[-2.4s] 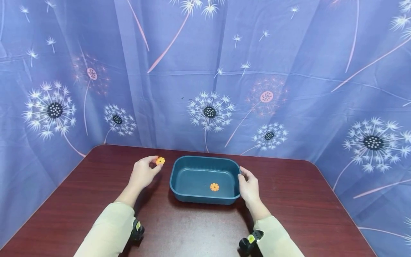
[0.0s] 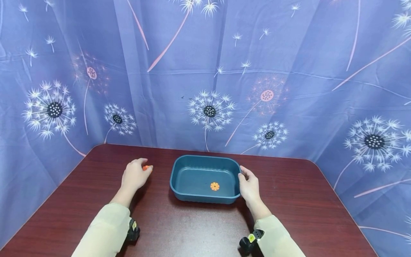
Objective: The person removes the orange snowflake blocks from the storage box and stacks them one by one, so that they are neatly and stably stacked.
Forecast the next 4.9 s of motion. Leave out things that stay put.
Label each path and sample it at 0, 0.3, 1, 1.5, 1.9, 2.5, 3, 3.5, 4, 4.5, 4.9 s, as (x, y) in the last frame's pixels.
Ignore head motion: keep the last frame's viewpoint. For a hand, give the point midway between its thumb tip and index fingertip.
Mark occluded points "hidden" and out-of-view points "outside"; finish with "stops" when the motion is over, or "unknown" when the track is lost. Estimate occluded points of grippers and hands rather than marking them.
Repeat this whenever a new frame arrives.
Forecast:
orange snowflake block: (215, 186) (215, 186) (215, 186) (215, 186) (215, 186) (215, 187) (213, 186) (212, 181) (202, 173) (194, 169) (183, 167)
left hand: (151, 163) (162, 160) (187, 161) (211, 169) (219, 180) (218, 189) (216, 187) (214, 179) (204, 171) (195, 167) (184, 164)

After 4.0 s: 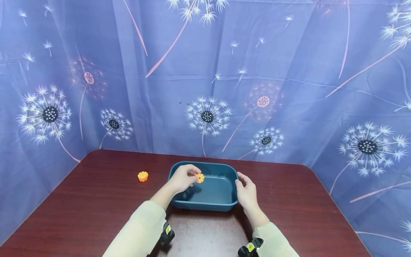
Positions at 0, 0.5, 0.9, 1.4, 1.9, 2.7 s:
orange snowflake block: (200, 178) (192, 174) (180, 172) (169, 168) (151, 167) (142, 173)
left hand: (201, 176) (192, 172) (181, 169) (168, 166) (149, 164) (140, 170)

